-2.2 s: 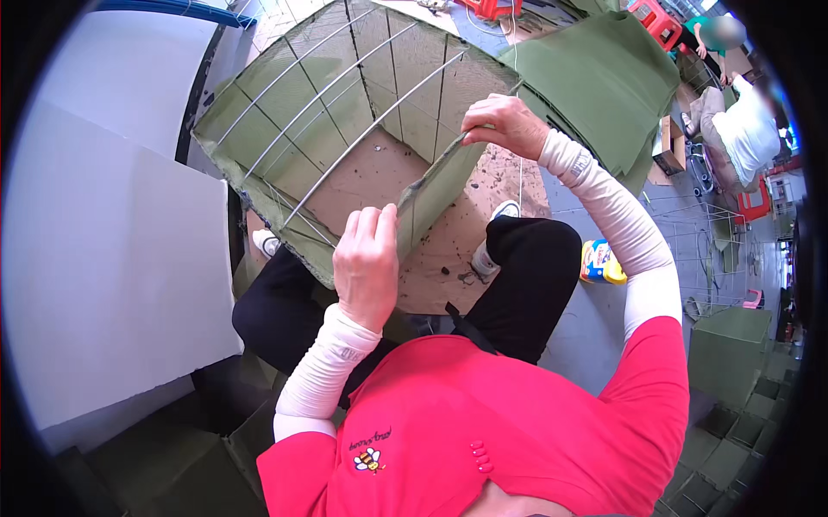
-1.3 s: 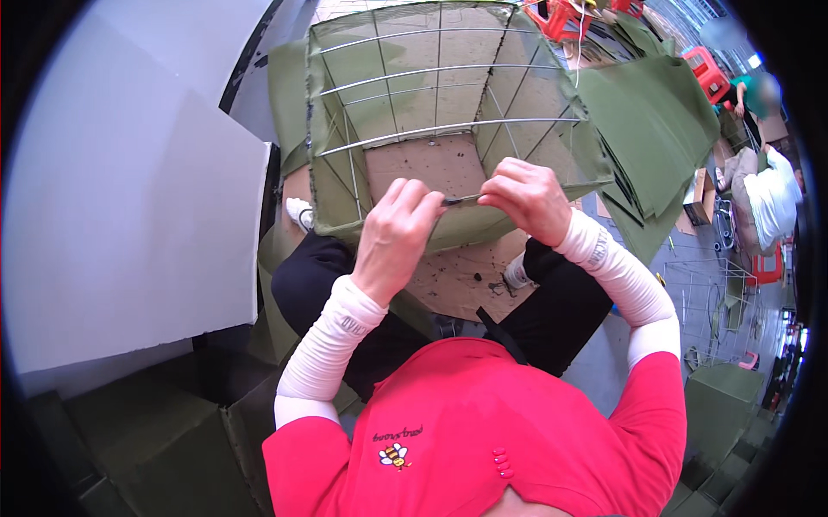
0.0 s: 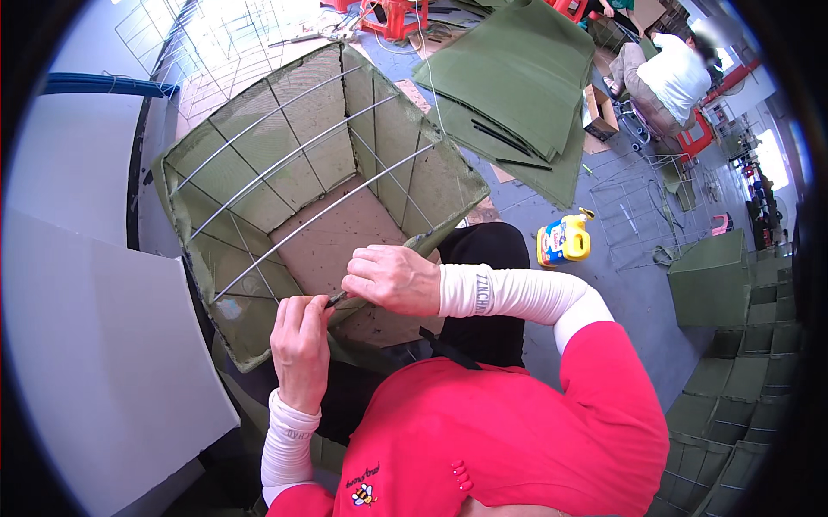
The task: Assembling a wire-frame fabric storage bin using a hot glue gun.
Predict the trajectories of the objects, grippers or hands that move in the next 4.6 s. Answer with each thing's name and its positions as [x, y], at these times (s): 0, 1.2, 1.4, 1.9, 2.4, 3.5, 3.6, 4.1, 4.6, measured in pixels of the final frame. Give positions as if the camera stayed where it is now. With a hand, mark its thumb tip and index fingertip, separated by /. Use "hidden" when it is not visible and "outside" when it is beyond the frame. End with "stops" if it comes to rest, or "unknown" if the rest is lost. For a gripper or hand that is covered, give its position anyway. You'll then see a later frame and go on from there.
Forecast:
left hand: [326, 312]/[322, 296] [339, 317]/[319, 288] [329, 322]/[315, 297] [322, 318]/[312, 291] [331, 311]/[325, 287] [200, 317]/[182, 303] [196, 314]/[183, 299] [154, 249]/[162, 232] [304, 101]/[302, 102]
right hand: [360, 297]/[353, 287] [356, 308]/[338, 286] [363, 299]/[342, 278] [388, 270]/[375, 251] [395, 260]/[382, 240] [420, 110]/[424, 125] [417, 103]/[420, 118] [390, 58]/[400, 65] [352, 66]/[363, 71]

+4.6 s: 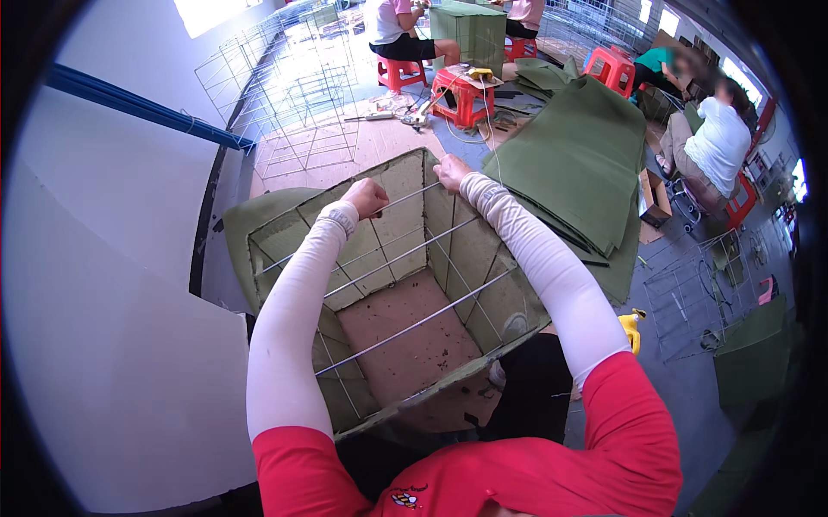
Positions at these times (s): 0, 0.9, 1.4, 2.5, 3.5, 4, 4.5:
green fabric-lined wire-frame bin: [399, 291] [369, 300] [365, 303] [398, 289] [396, 298] stops
small dark flat blade: hidden hidden hidden [559, 213] [396, 181] [546, 142] [550, 199]
left hand: [387, 201]/[384, 199] [345, 168]/[349, 174] [324, 164]/[326, 171] [379, 189]/[384, 195] [376, 210]/[379, 215] [154, 243]/[155, 241] [430, 160]/[445, 148]
right hand: [432, 168]/[442, 173] [589, 391]/[585, 396] [553, 400]/[552, 402] [560, 225]/[559, 223] [408, 168]/[407, 167] [556, 151]/[553, 154] [556, 207]/[552, 209]

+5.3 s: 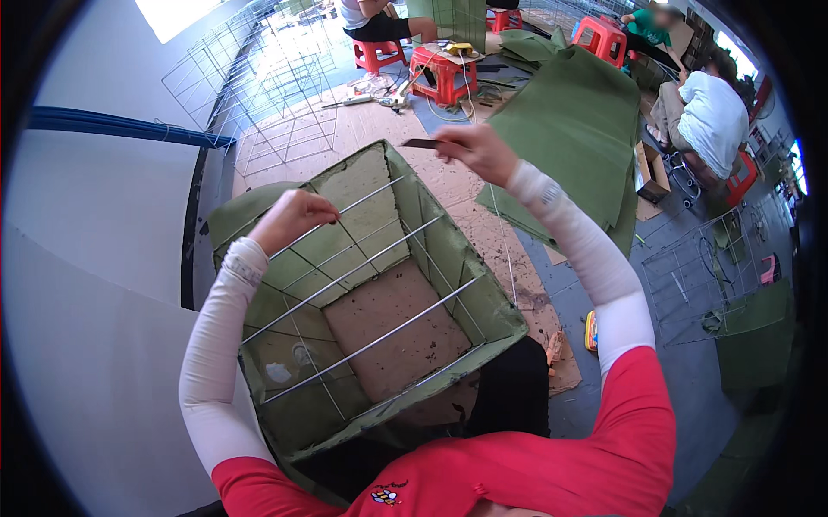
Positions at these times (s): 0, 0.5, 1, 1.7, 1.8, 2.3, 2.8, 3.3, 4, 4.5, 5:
small dark flat blade: [420, 143] [346, 170] [349, 181] [464, 182] [482, 219] [487, 281] [480, 284] [529, 285] [503, 300] [485, 311] [459, 343]
left hand: [329, 218]/[331, 216] [333, 224]/[336, 223] [332, 224]/[334, 220] [299, 290]/[302, 315] [321, 325]/[319, 346] [384, 377]/[384, 396] [373, 387]/[366, 400] [467, 327]/[472, 302] [451, 336]/[450, 337] [410, 351]/[401, 356] [438, 316]/[442, 325]
right hand: [437, 148]/[431, 146] [355, 157]/[355, 156] [356, 165]/[358, 165] [486, 193]/[486, 183] [505, 221]/[502, 212] [506, 281]/[510, 280] [495, 280]/[502, 276] [549, 292]/[551, 295] [505, 276]/[502, 276] [506, 304]/[499, 298] [483, 337]/[476, 328]

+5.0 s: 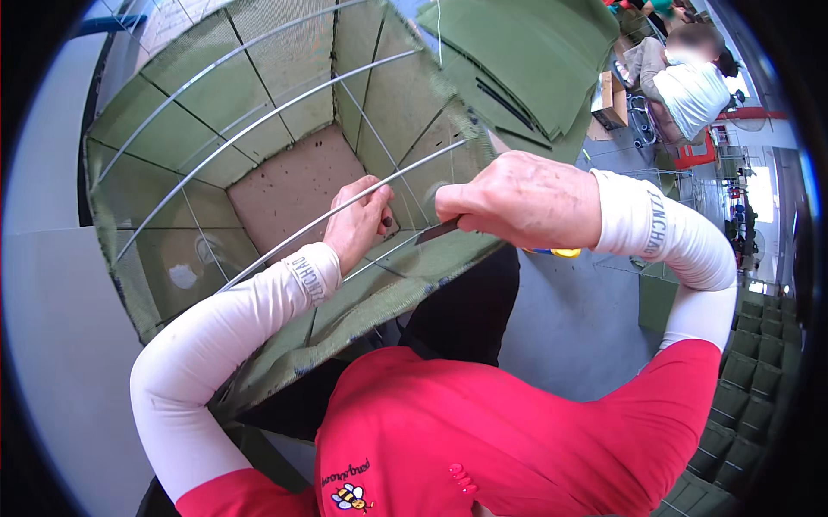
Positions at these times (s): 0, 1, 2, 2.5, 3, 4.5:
small dark flat blade: [437, 231] [362, 283] [533, 264] [574, 208] hidden hidden
left hand: [385, 190]/[388, 203] [351, 210]/[350, 211] unknown
right hand: [472, 227]/[465, 212] [406, 261]/[392, 254] [539, 263]/[538, 260] [586, 212]/[582, 207] [503, 265]/[501, 266] [534, 90]/[531, 73]

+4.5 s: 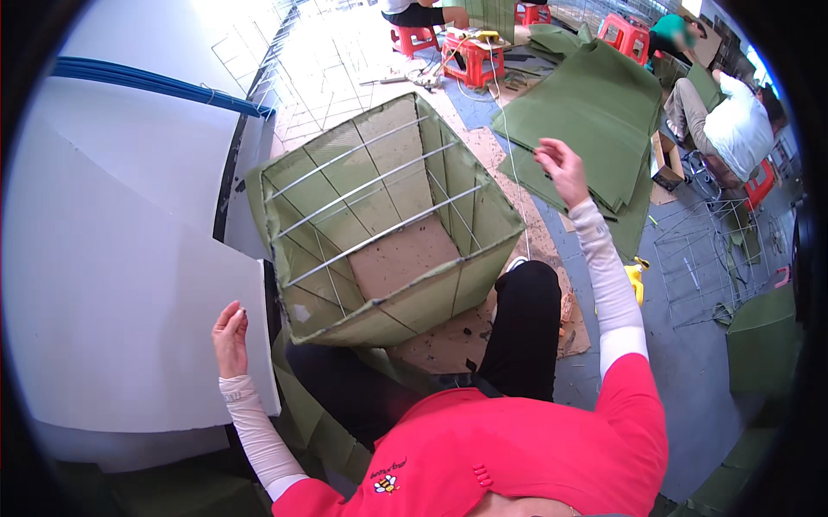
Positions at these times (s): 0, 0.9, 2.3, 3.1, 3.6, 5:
green mesh fabric sheet: [315, 419] [315, 419] [315, 419] [315, 419] [326, 404] [374, 183]
left hand: [237, 316]/[235, 307] [233, 231]/[238, 222] [311, 249]/[295, 214] [310, 433]/[307, 433] [314, 426]/[322, 421] [376, 272]/[407, 270]
right hand: [540, 154]/[538, 143] [405, 116]/[417, 92] [442, 211]/[445, 160] [606, 209]/[599, 202] [626, 296]/[619, 300] [469, 130]/[451, 129]

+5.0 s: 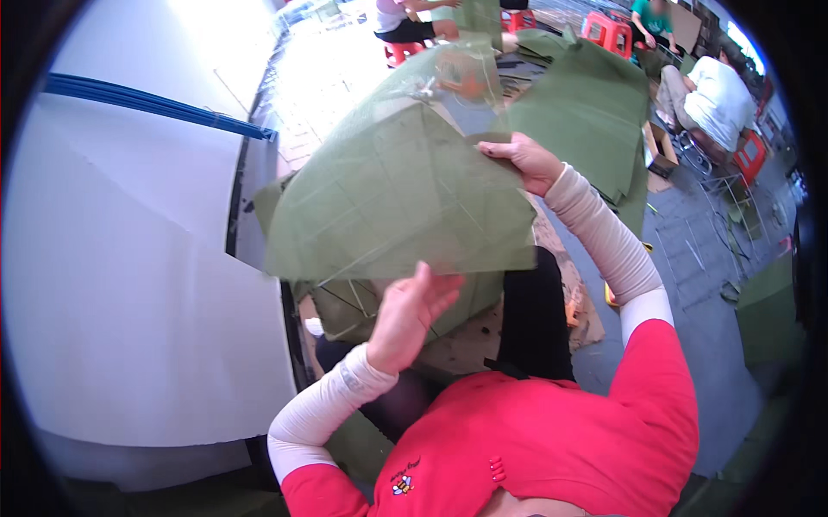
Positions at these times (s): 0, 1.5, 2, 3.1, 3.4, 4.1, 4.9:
green mesh fabric sheet: [401, 181] [668, 243] [693, 252] [708, 259] [725, 262] [599, 90] [445, 125]
left hand: [410, 258]/[437, 257] [567, 264]/[575, 267] [581, 294]/[585, 289] [625, 310]/[630, 338] [632, 317]/[640, 329] [448, 19]/[460, 7] [327, 108]/[332, 109]
right hand: [482, 130]/[465, 131] [740, 197]/[735, 191] [758, 215]/[757, 210] [776, 169]/[772, 166] unknown

